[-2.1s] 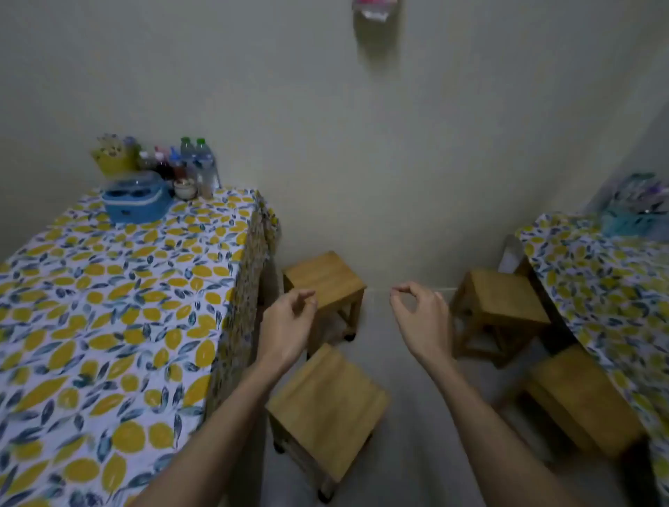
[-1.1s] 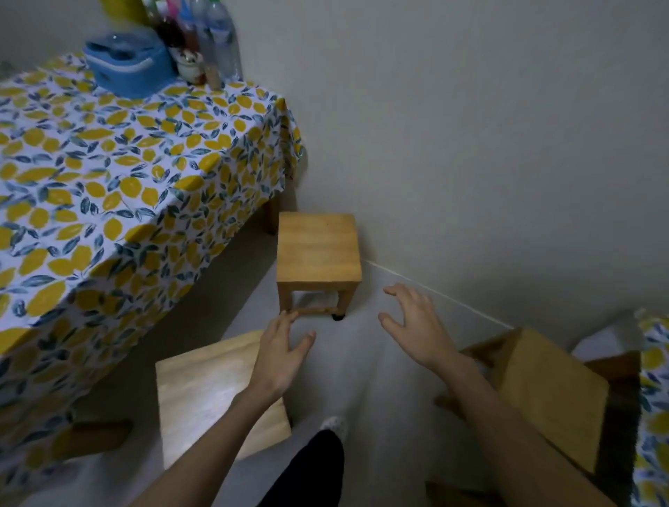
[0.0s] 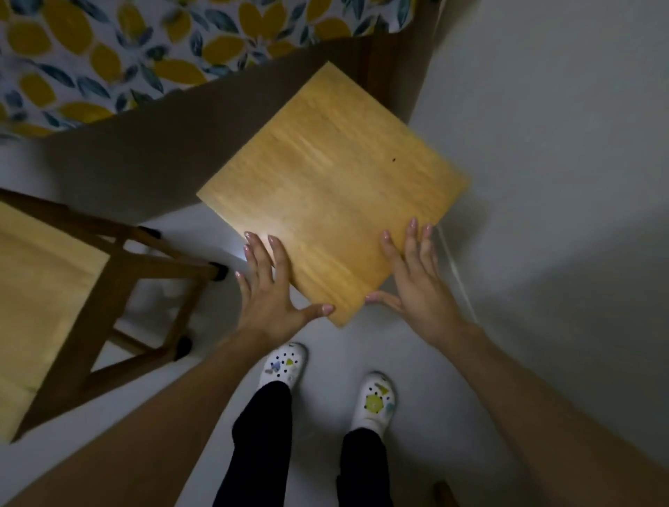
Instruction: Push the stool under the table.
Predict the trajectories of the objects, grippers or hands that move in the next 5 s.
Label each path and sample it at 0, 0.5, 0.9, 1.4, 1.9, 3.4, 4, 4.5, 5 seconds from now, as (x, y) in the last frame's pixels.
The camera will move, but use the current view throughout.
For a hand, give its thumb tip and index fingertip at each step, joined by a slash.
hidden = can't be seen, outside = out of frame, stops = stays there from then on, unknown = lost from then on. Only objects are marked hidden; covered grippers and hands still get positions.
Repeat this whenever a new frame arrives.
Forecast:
square wooden stool: (334, 190) (323, 152) (298, 67) (311, 44) (300, 81) (300, 81) (300, 81) hidden hidden
square wooden stool: (42, 308) (42, 308) (42, 308) (42, 308) (42, 308) outside outside outside hidden
left hand: (338, 305)/(274, 232) (308, 246)/(254, 170) (266, 121)/(217, 50) (249, 100)/(194, 51) (31, 335)/outside outside outside unknown
right hand: (364, 295)/(386, 240) (336, 239)/(368, 194) (292, 109)/(324, 89) (293, 84)/(316, 40) (132, 305)/(146, 251) outside outside unknown

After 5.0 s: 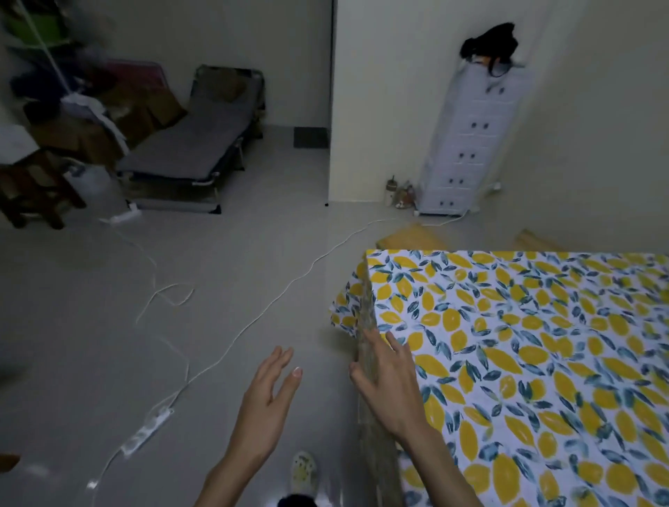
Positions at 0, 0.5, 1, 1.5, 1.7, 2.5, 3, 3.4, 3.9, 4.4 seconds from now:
square wooden stool: (538, 243) (538, 243) (538, 243) (538, 243) (538, 243) (538, 243) (538, 243) (544, 249) (553, 264) (570, 284)
left hand: (298, 371)/(296, 347) (314, 209)/(316, 197) (350, 140)/(357, 136) (402, 119)/(410, 114) (425, 118)/(433, 116) (493, 146)/(507, 147) (521, 213)/(534, 216) (534, 235)/(545, 240) (538, 248)/(549, 251) (550, 270)/(562, 272)
right hand: (353, 361)/(365, 325) (353, 208)/(366, 201) (381, 157)/(398, 156) (428, 137)/(442, 138) (444, 133)/(459, 135) (501, 163)/(514, 168) (517, 227)/(526, 237) (521, 236)/(531, 250) (525, 254)/(541, 268) (540, 276)/(563, 291)

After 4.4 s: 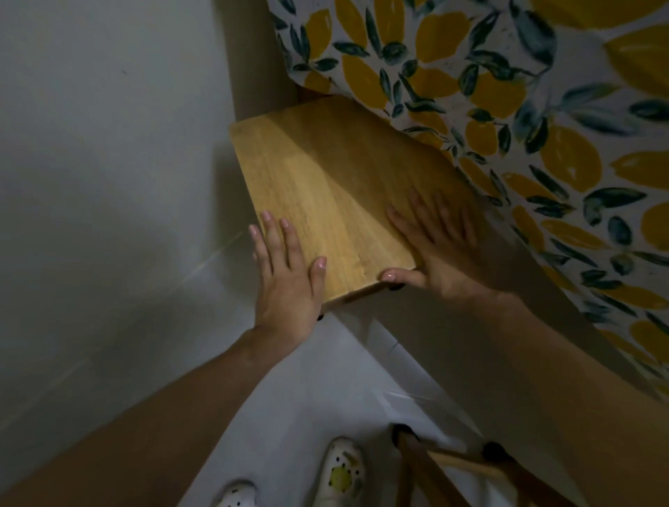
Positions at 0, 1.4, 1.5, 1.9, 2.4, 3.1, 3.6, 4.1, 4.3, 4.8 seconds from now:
square wooden stool: (350, 193) (408, 310) (408, 310) (408, 310) (408, 310) (408, 310) (330, 203) (343, 204) (343, 212) (341, 229)
square wooden stool: (470, 476) outside outside outside outside (540, 452) stops
left hand: (322, 257)/(285, 224) outside outside outside outside/(653, 488) outside/(550, 438) (271, 224)/(282, 164) (257, 214)/(290, 155) (256, 242)/(282, 177) (267, 283)/(272, 209)
right hand: (383, 275)/(393, 204) outside outside outside outside outside (269, 277)/(337, 239) (267, 256)/(324, 220) (275, 285)/(326, 237) (285, 314)/(333, 271)

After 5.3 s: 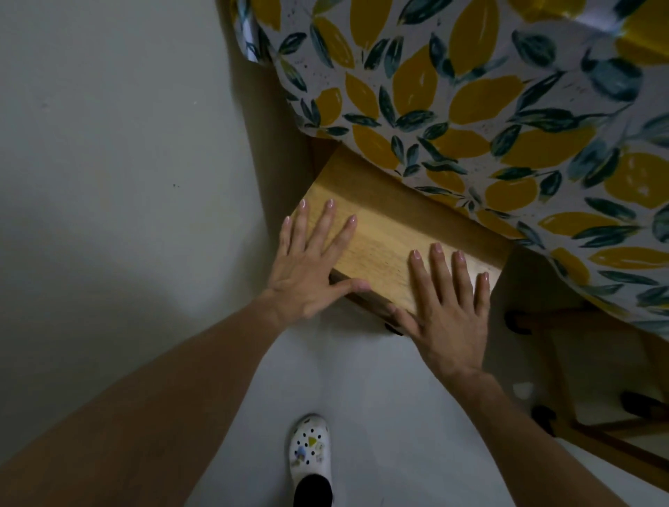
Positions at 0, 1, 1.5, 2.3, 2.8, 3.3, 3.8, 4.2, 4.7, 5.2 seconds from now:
square wooden stool: (402, 230) (370, 232) stops
square wooden stool: (612, 392) (612, 392) (612, 392) outside outside outside outside outside outside outside
left hand: (367, 280)/(351, 213) (484, 343)/(476, 278) outside outside outside outside outside outside outside outside
right hand: (392, 304)/(419, 257) (538, 385)/(584, 339) outside outside outside outside outside outside outside outside

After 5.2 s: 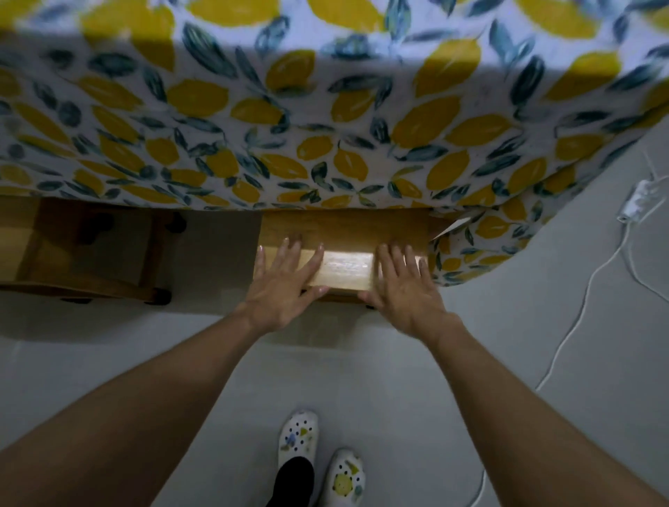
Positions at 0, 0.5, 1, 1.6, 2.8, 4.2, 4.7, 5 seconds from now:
square wooden stool: (343, 247) (363, 244) (363, 244) hidden hidden hidden hidden hidden
left hand: (327, 283)/(321, 241) (305, 86)/(249, 34) outside outside outside outside outside outside
right hand: (360, 285)/(385, 239) (495, 38)/outside unknown

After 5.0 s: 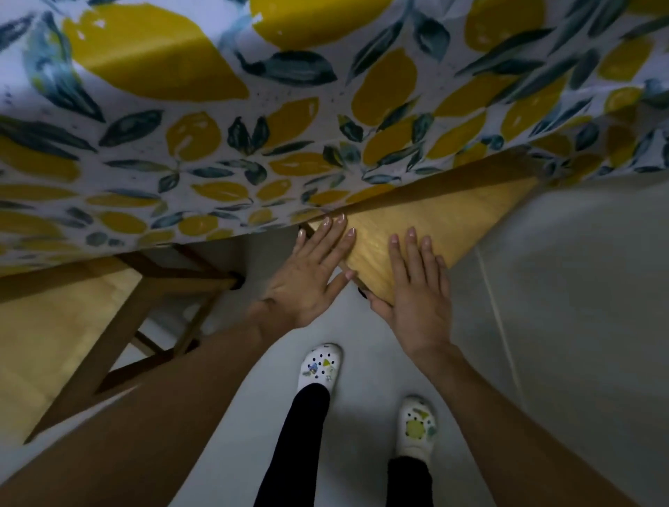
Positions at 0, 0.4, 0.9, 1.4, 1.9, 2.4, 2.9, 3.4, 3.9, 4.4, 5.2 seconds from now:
square wooden stool: (423, 217) (390, 269) (370, 292) (401, 244) (422, 216) (428, 216) (458, 191) stops
square wooden stool: (57, 335) (57, 335) (57, 335) (57, 335) (57, 335) (57, 335) (57, 335) (57, 335) (61, 296) (83, 336) (40, 289)
left hand: (351, 271)/(351, 226) (406, 366)/(386, 323) (357, 384)/(326, 335) (390, 327)/(361, 280) (412, 291)/(384, 243) (419, 293)/(390, 242) (236, 344)/(219, 305) outside outside (19, 458)/(6, 428) outside
right hand: (368, 295)/(398, 239) (436, 360)/(424, 296) (420, 373)/(418, 309) (454, 314)/(450, 255) (473, 281)/(472, 222) (473, 282)/(476, 217) (307, 348)/(334, 283) outside outside (87, 472)/(29, 417) (7, 389)/outside

